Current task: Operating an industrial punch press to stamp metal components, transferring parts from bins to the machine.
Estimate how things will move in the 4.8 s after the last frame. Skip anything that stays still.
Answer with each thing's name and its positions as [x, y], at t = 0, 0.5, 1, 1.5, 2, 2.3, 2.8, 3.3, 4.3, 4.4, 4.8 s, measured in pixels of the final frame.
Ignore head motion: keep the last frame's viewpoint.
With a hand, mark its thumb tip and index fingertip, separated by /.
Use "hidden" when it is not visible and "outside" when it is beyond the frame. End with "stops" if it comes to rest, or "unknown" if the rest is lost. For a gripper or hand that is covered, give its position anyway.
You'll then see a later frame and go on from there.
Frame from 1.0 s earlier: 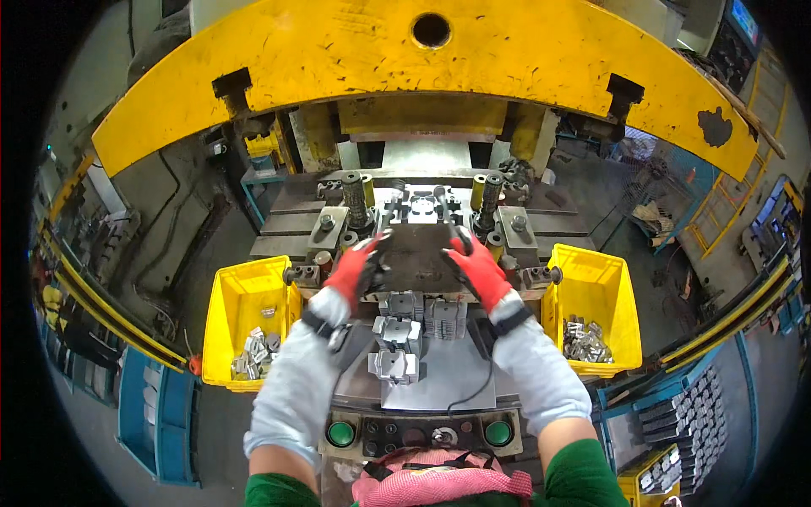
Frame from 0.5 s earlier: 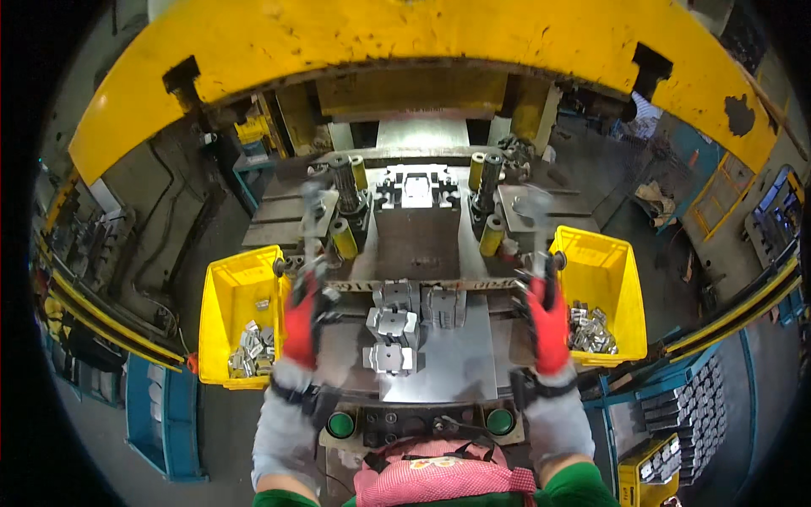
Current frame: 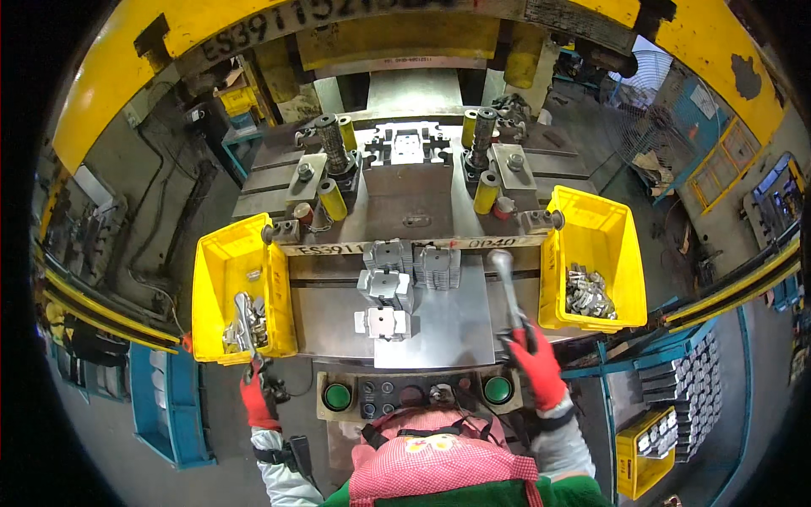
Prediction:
metal magnetic pickup wand: [248, 332] [260, 342] [268, 328] [264, 332] [254, 339] [234, 364] [312, 388] [310, 382] [311, 376] [307, 385] [192, 327]
metal magnetic pickup wand: [512, 298] [470, 290] [471, 287] [464, 286] [430, 157] [435, 159] [604, 367] [528, 370] [528, 371] [528, 372] [630, 295]
flat sheet metal blank: hidden [449, 267] [450, 265] [440, 263] [408, 142] stops
left hand: [255, 360]/[264, 362] [274, 371]/[277, 364] [277, 359]/[283, 354] [277, 363]/[280, 360] [266, 370]/[270, 363] [258, 386]/[261, 384] [325, 400]/[323, 401] [341, 396]/[313, 392] [333, 389]/[321, 387] [324, 396]/[319, 396] [225, 354]/[222, 344]
right hand: [512, 344]/[524, 318] [470, 323]/[478, 302] [472, 323]/[476, 304] [472, 319]/[473, 304] [434, 183]/[438, 174] [442, 184]/[443, 180] [578, 373]/[589, 374] [505, 388]/[527, 384] [507, 388]/[524, 384] [510, 390]/[521, 384] [601, 319]/[606, 312]

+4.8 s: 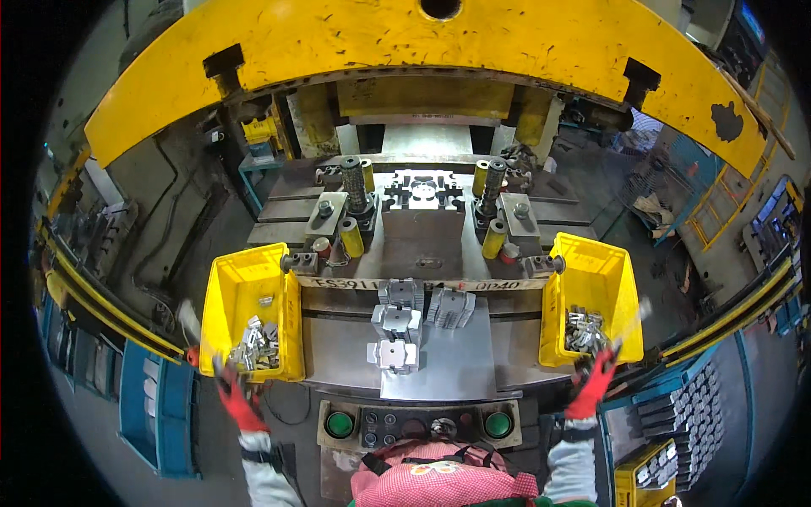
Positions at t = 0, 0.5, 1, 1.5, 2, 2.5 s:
metal magnetic pickup wand: [203, 340] [420, 200] [251, 336] [274, 337] [269, 349] [253, 369]
metal magnetic pickup wand: [627, 330] [453, 199] [600, 347] [466, 326] [443, 200] [438, 199]
flat sheet metal blank: hidden hidden [452, 307] [455, 303] [427, 188] [424, 189]
small stamped metal bracket: hidden [425, 184] [246, 304] hidden hidden hidden
small stamped metal bracket: hidden [448, 182] [603, 322] hidden hidden hidden
left hand: [234, 370]/[230, 361] [410, 220]/[406, 222] [267, 365]/[271, 362] [288, 379]/[288, 366] [290, 388]/[284, 373] [275, 400]/[271, 390]
right hand: [599, 353]/[604, 347] [440, 221]/[449, 210] [588, 373]/[599, 362] [471, 359]/[474, 344] [448, 223]/[450, 222] [449, 215]/[447, 219]

